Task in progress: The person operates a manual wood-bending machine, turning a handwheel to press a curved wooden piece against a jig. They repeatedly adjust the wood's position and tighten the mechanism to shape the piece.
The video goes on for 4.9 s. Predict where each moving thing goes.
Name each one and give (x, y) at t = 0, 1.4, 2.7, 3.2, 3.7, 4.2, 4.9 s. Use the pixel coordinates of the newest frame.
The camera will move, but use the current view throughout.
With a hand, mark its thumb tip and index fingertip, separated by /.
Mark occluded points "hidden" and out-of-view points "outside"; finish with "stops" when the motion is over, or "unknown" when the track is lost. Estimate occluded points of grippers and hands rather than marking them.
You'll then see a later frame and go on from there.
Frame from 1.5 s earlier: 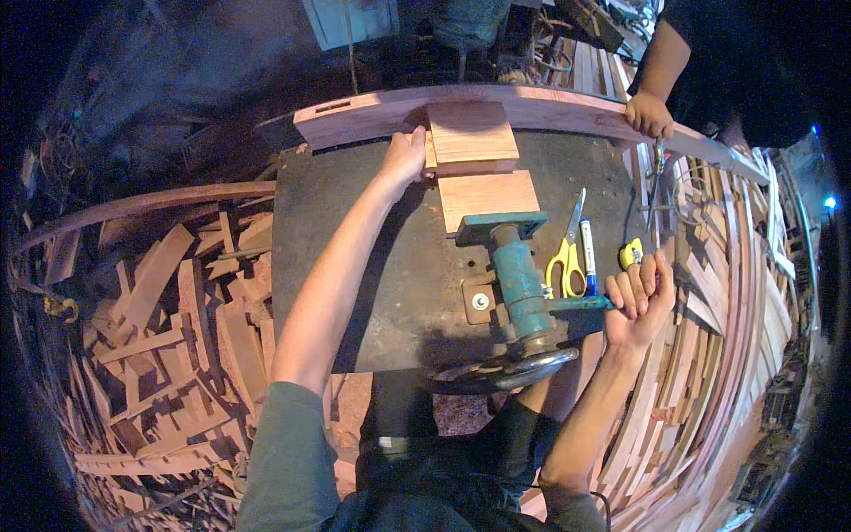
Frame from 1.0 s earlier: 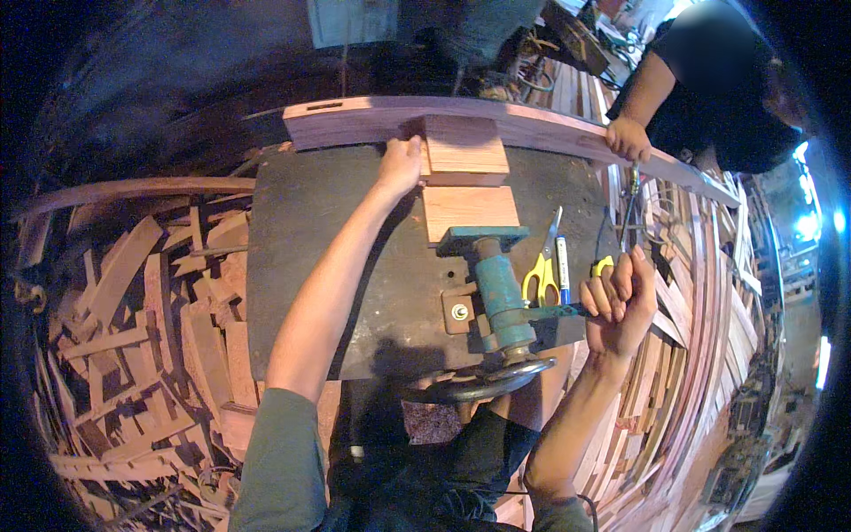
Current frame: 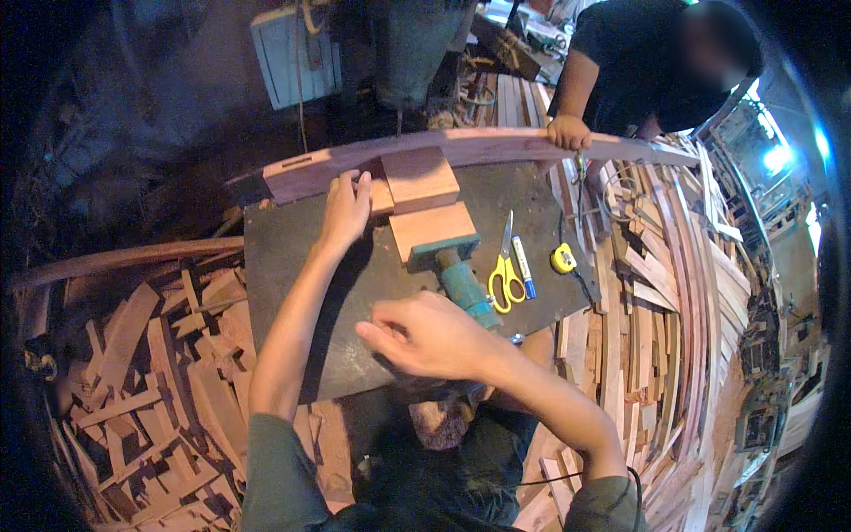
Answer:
teal clamp lever: hidden (441, 319) (417, 348) stops
black metal handwheel: (469, 358) (469, 358) (459, 378) (460, 385) (455, 386) (455, 383) (443, 382)
left hand: (364, 175)/(358, 175) (436, 402)/(446, 357) (412, 380)/(410, 391) (409, 385)/(404, 397) (407, 385)/(409, 381) (403, 383)/(402, 381) (392, 385)/(392, 382)
right hand: (376, 320)/(396, 332) (445, 400)/(417, 371) (497, 357)/(500, 362) (496, 367)/(505, 354) (496, 358)/(498, 362) (496, 361)/(502, 365) (488, 368)/(497, 369)

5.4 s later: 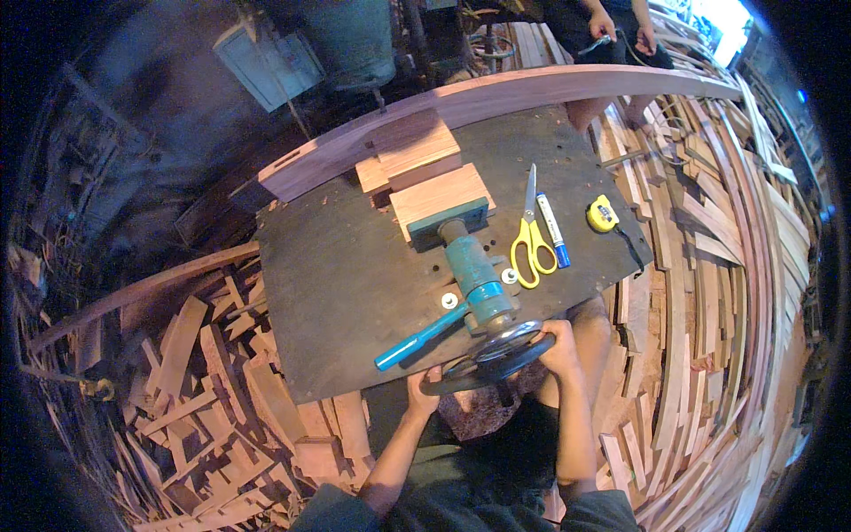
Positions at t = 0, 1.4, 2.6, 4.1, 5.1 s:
left hand: (437, 369)/(439, 362) (437, 367)/(440, 360) (449, 374)/(446, 373) (442, 371)/(441, 379) (444, 367)/(445, 381)

